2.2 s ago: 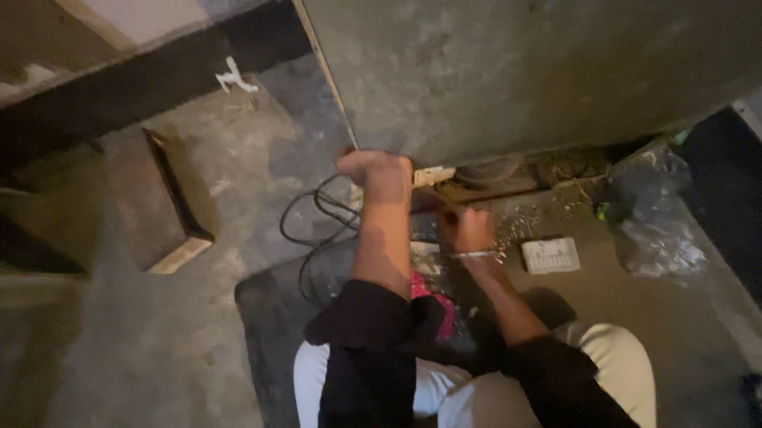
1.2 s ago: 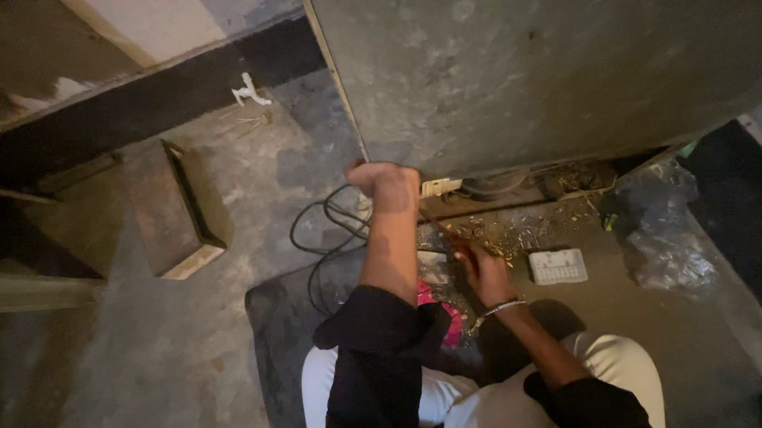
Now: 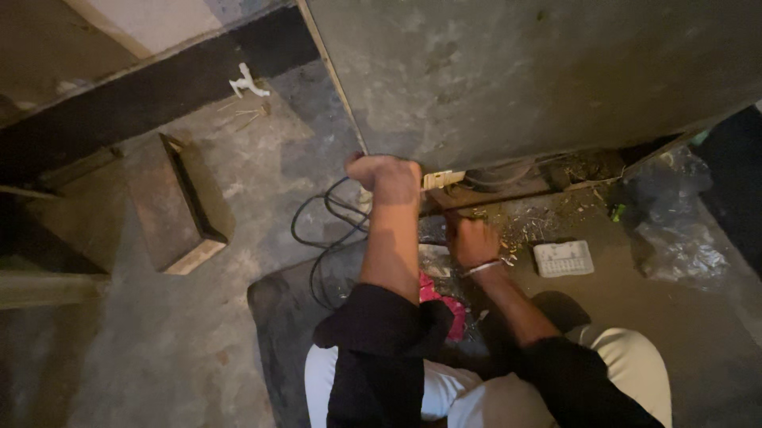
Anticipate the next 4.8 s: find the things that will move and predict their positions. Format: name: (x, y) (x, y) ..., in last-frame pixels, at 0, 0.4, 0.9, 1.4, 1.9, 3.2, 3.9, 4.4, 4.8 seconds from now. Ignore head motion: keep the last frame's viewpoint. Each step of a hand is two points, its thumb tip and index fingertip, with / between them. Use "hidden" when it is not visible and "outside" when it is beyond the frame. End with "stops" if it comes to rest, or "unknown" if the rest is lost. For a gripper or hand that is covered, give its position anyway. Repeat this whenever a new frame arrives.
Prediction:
red-handled screwdriver: (448, 214) (447, 222) (449, 217) (453, 214) (448, 218) (443, 217) (441, 217) (439, 216) (432, 220)
right hand: (453, 230)/(463, 228) (455, 234)/(464, 231) (453, 223)/(457, 216) (460, 224)/(464, 217) (457, 234)/(463, 229) (446, 227)/(448, 218) (451, 231)/(453, 220) (440, 226)/(449, 218) (433, 231)/(446, 231)

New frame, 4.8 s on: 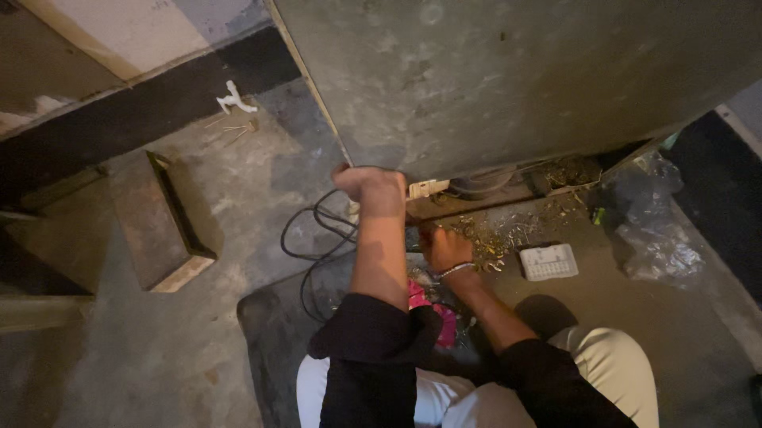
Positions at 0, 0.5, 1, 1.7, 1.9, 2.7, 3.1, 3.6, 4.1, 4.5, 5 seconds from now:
red-handled screwdriver: (424, 229) (419, 231) (418, 236) (435, 226) (441, 223) (441, 217) (444, 216) (448, 214) (443, 215) (445, 219) (456, 214)
right hand: (425, 240)/(438, 240) (424, 248)/(430, 248) (421, 254)/(424, 256) (434, 239)/(453, 238) (441, 236)/(458, 233) (450, 235)/(454, 225) (453, 232)/(459, 223) (452, 225)/(469, 224) (448, 226)/(453, 223) (445, 225)/(450, 226) (459, 220)/(464, 216)

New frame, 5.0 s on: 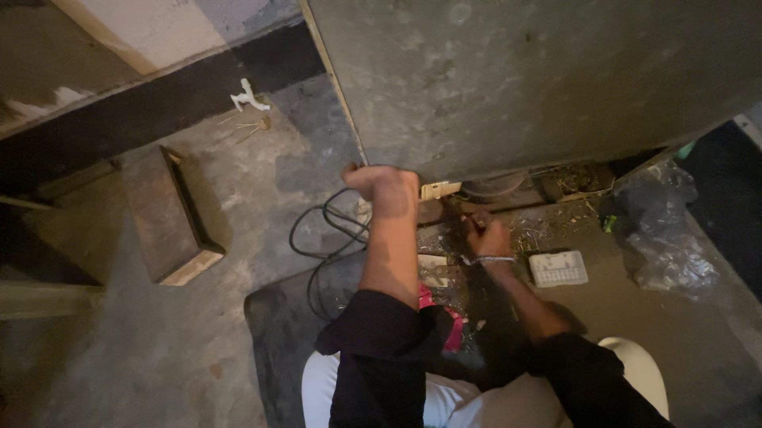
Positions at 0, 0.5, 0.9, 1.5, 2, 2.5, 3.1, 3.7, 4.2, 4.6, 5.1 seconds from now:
right hand: (468, 223)/(473, 219) (454, 228)/(462, 227) (469, 229)/(468, 221) (475, 229)/(477, 225) (464, 222)/(478, 230) (461, 220)/(487, 236) (466, 237)/(480, 235) (459, 230)/(473, 227) (465, 222)/(468, 215) (458, 223)/(476, 232) (474, 233)/(484, 231)

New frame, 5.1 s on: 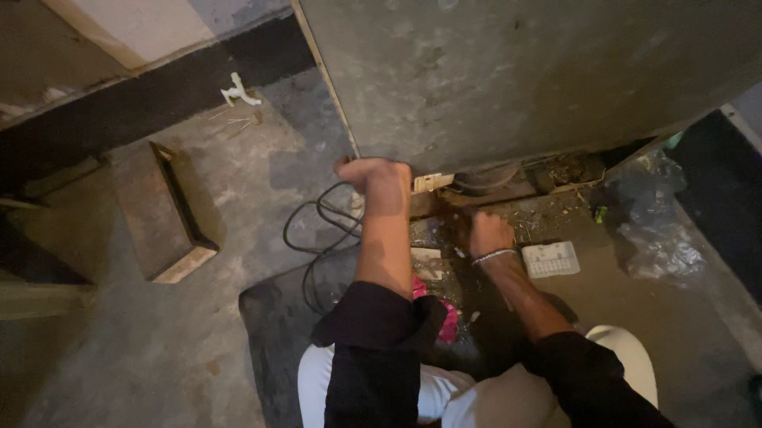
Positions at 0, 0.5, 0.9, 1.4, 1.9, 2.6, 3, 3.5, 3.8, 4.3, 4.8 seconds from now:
red-handled screwdriver: (464, 213) (472, 201) (475, 195) (476, 199) (473, 243) (480, 242) (469, 237) (465, 231) (469, 232) (460, 226) (459, 227)
right hand: (468, 225)/(478, 223) (476, 228)/(481, 229) (478, 215)/(483, 222) (480, 230)/(480, 224) (487, 266)/(483, 247) (476, 266)/(489, 266) (463, 268)/(473, 232) (466, 258)/(469, 253) (469, 261)/(477, 259) (447, 252)/(463, 242) (453, 237)/(466, 239)

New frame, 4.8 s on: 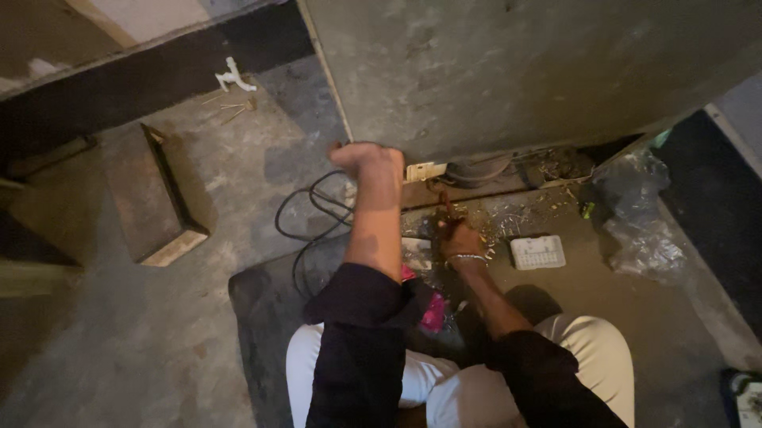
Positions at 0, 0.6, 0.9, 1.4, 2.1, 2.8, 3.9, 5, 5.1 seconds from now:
red-handled screwdriver: (449, 218) (453, 218) (454, 215) (486, 281) (480, 277) (458, 330) (428, 282) (398, 239) (398, 240)
left hand: (332, 141)/(359, 135) (333, 139)/(356, 128) (331, 142)/(361, 141) (332, 145)/(357, 140) (374, 298)/(397, 275) (442, 314)/(444, 304) (410, 296)/(412, 287) (391, 296)/(398, 286) (388, 296)/(396, 288)
right hand: (442, 227)/(455, 229) (448, 227)/(454, 232) (448, 230)/(458, 228) (484, 287)/(480, 277) (480, 289)/(487, 275) (459, 344)/(462, 329) (427, 291)/(430, 276) (399, 250)/(400, 243) (400, 255)/(394, 249)

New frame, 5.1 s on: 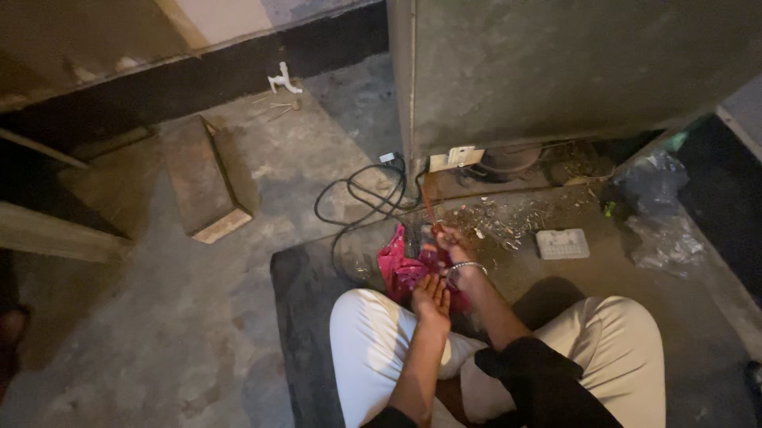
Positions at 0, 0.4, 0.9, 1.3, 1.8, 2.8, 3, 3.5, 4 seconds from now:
right hand: (437, 235)/(431, 230) (429, 229)/(429, 233) (428, 224)/(433, 222) (427, 230)/(425, 226) (429, 221)/(426, 233) (433, 221)/(430, 239) stops

